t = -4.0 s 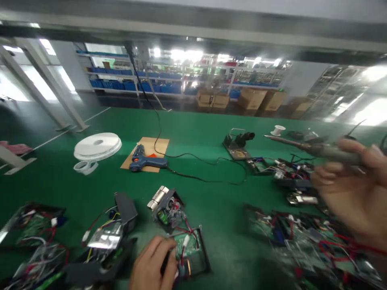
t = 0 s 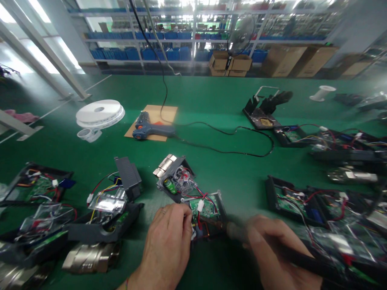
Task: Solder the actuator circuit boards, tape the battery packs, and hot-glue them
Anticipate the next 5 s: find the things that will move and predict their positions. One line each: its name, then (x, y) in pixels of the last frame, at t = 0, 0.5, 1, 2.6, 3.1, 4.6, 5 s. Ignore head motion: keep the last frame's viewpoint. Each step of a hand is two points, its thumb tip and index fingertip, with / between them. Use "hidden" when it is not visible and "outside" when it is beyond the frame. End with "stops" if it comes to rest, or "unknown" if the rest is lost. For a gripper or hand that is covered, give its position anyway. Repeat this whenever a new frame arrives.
soldering iron: (238, 232) (238, 233) (240, 233) (261, 242) (287, 234) (253, 206) (251, 206)
open valve actuator with circuit board: (195, 201) (195, 202) (195, 202) (193, 197) (198, 197) (206, 203) (203, 206)
left hand: (185, 215)/(190, 221) (184, 215)/(190, 220) (184, 213)/(189, 219) (170, 195)/(182, 169) (166, 204)/(181, 162) unknown
right hand: (249, 228)/(253, 244) (251, 230)/(255, 248) (249, 228)/(253, 245) (271, 233)/(277, 237) (309, 234)/(299, 230) (231, 208)/(237, 189) (232, 213)/(238, 189)

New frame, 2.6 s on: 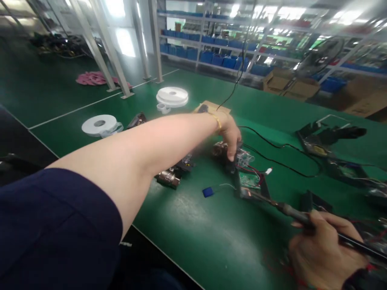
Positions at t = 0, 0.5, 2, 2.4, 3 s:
soldering iron: (295, 214) (321, 217) (290, 200) (288, 200) (293, 194)
open valve actuator with circuit board: (243, 172) (243, 175) (251, 181) (247, 182) (247, 180)
left hand: (230, 161)/(235, 153) (219, 169)/(235, 148) unknown
right hand: (309, 209)/(311, 215) (344, 218)/(334, 218) (270, 193)/(279, 183) (268, 198)/(279, 184) (271, 195)/(284, 182)

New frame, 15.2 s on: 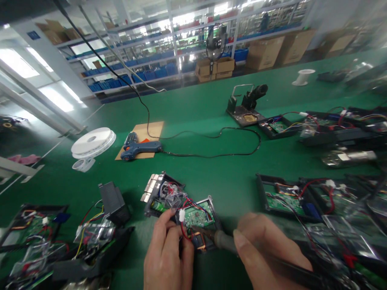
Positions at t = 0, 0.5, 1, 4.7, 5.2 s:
soldering iron: (227, 242) (227, 242) (226, 243) (277, 83) (259, 87)
right hand: (235, 229)/(247, 256) (237, 231)/(249, 257) (235, 230)/(247, 257) (271, 81)/(276, 85) (257, 78)/(259, 81)

